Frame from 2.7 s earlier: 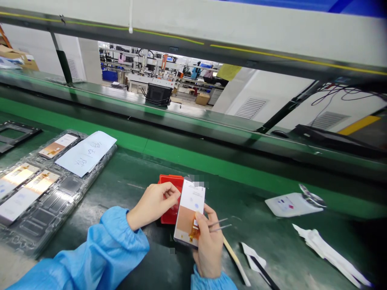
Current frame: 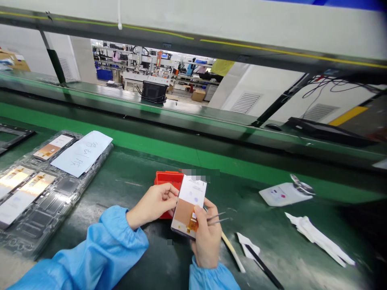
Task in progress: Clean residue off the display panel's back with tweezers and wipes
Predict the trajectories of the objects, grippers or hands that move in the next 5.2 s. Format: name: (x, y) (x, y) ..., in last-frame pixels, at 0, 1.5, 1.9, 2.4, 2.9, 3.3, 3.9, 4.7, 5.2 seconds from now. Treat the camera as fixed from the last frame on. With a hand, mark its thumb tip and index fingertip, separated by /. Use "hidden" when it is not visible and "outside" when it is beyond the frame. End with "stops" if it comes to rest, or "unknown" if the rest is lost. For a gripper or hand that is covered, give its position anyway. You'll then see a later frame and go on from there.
phone display panel with white and copper back: (189, 206) (149, 271) (150, 273) (151, 272) stops
metal tweezers: (215, 218) outside outside outside outside outside outside outside outside
left hand: (182, 198)/(179, 199) (146, 280)/(146, 261) outside outside/(178, 284) outside/(178, 286) outside/(177, 285) outside outside/(183, 289) outside/(186, 283)
right hand: (196, 203)/(200, 198) outside outside outside outside outside outside outside outside

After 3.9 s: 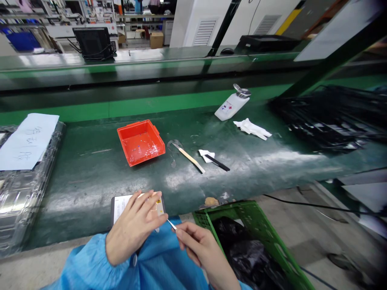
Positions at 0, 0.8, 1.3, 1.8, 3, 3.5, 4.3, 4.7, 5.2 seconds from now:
left hand: (152, 217)/(166, 214) (154, 218)/(163, 205) (150, 220)/(162, 199) (150, 220)/(161, 198) (148, 221)/(160, 199) (148, 220)/(161, 198) (118, 219)/(125, 205) (143, 232)/(153, 215) (144, 232)/(153, 216)

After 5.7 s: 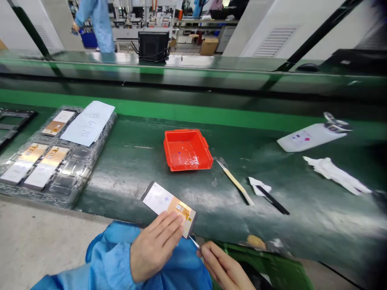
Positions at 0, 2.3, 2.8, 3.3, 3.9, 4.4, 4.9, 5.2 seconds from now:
left hand: (172, 240)/(184, 229) (179, 250)/(188, 236) (179, 249)/(188, 237) (179, 250)/(187, 238) (174, 249)/(187, 236) stops

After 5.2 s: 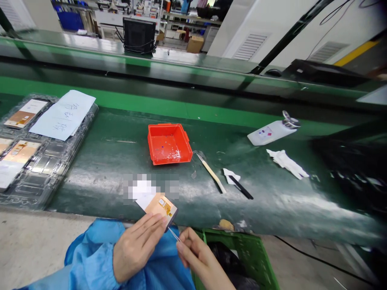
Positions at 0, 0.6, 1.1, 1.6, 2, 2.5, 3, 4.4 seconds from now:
metal tweezers: (178, 238) (177, 240) (180, 236) (203, 235) (156, 137) (164, 138) (166, 139) (222, 204)
scalpel with cream handle: (211, 173) (211, 173) (211, 173) (210, 169) (210, 166) (194, 156) hidden (214, 161)
left hand: (154, 238)/(167, 224) (153, 237)/(167, 224) (153, 235)/(167, 222) (194, 227)/(187, 234) (171, 147)/(171, 143) (168, 141)/(171, 144) (171, 143)/(174, 144) (164, 223)/(174, 196)
right hand: (178, 238)/(182, 248) (179, 234)/(179, 249) (183, 235)/(185, 248) (206, 237)/(206, 237) (209, 162)/(209, 162) (196, 154)/(189, 157) (180, 150)/(173, 149) (218, 201)/(213, 191)

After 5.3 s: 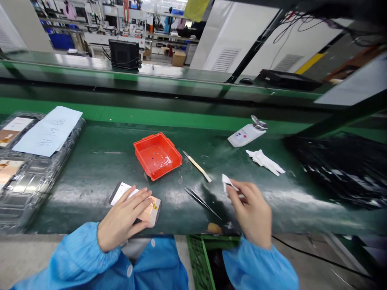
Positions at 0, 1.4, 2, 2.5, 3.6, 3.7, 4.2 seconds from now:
small white wipe with black stick: (229, 185) (167, 221) (166, 216) (167, 220) stops
left hand: (149, 221)/(155, 197) (152, 217)/(158, 208) stops
right hand: (228, 188)/(224, 182) (175, 229)/(167, 224) (174, 225)/(168, 222) stops

